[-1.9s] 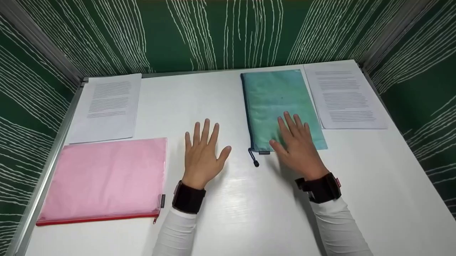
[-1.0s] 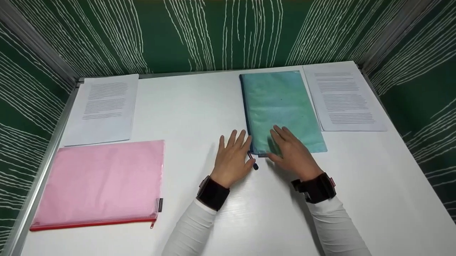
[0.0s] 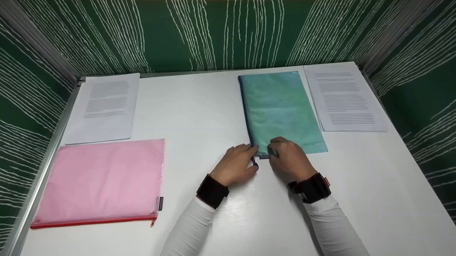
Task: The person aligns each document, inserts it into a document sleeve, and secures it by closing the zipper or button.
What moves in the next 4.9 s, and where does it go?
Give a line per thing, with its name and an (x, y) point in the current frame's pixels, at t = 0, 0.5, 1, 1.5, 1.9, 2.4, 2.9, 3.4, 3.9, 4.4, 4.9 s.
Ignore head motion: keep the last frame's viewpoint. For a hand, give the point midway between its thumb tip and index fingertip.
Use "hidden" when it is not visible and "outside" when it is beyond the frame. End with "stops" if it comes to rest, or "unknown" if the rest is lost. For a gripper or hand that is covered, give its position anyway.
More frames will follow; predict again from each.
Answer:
green mesh zipper pouch with blue zipper: (279, 112) (279, 112) (267, 112) (231, 122) (238, 126) (246, 121) (248, 133) (256, 138) (251, 159) (246, 149) (244, 154)
left hand: (266, 155) (274, 156) (265, 141) (253, 132) (255, 138) (254, 137) (266, 130) (234, 124) (231, 126) (229, 114) (238, 118)
right hand: (279, 150) (275, 150) (277, 144) (285, 138) (288, 136) (266, 143) (280, 132) (303, 133) (292, 133) (280, 117) (262, 118)

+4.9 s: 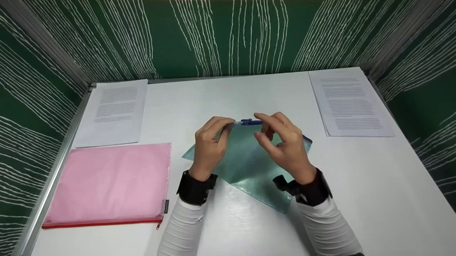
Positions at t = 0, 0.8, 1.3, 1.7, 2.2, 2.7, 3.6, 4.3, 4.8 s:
green mesh zipper pouch with blue zipper: (248, 158) (249, 167) stops
left hand: (242, 122) (255, 128) (249, 127) (246, 125) (242, 124) (241, 124) (237, 125) stops

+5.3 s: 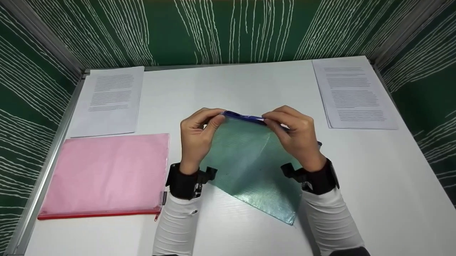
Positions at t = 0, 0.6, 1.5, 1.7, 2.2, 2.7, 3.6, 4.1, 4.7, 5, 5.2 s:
green mesh zipper pouch with blue zipper: (248, 160) (248, 159) (247, 159) (247, 159) (246, 159) (245, 157) (244, 155) stops
left hand: (233, 114) (230, 112) (228, 112) (228, 112) (226, 111) (223, 110) (215, 108) (213, 107) (210, 107) (207, 106) (206, 106)

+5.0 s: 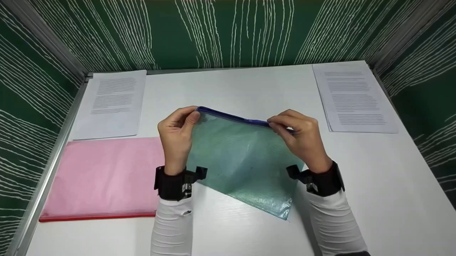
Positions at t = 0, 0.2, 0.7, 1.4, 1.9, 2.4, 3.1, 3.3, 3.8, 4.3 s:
left hand: (209, 110) (208, 110) (203, 108) (202, 108) (201, 107) (198, 107) (195, 107) (190, 107) stops
right hand: (278, 122) (279, 122) (281, 121) (283, 123) (284, 123) (285, 124) (286, 124) (289, 123) (291, 122) (294, 122)

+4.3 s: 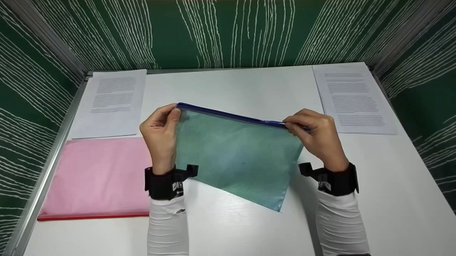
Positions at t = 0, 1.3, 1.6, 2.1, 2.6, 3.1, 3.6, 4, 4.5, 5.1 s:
left hand: (188, 105) (182, 105) (181, 106) (182, 105) (181, 106) (179, 105) (178, 105) (176, 105) stops
right hand: (295, 123) (303, 122) (305, 122) (307, 122) (307, 123) (310, 123) (312, 122) (314, 122) (315, 123) (320, 122)

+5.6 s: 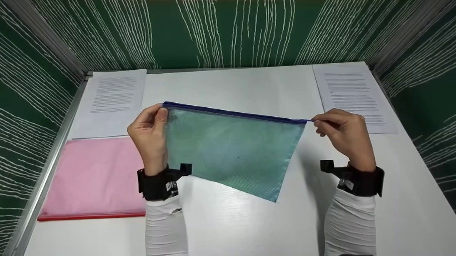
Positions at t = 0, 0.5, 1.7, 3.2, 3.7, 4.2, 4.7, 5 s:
green mesh zipper pouch with blue zipper: (229, 147) (229, 147) (230, 146) (232, 146) (233, 148) (230, 152) (233, 157) (235, 162)
left hand: (176, 105) (174, 105) (174, 105) (175, 105) (178, 105) (189, 107) (200, 110) (202, 106)
right hand: (322, 121) (325, 120) (332, 119) (336, 118) (336, 122) (322, 131) (281, 130) (277, 136)

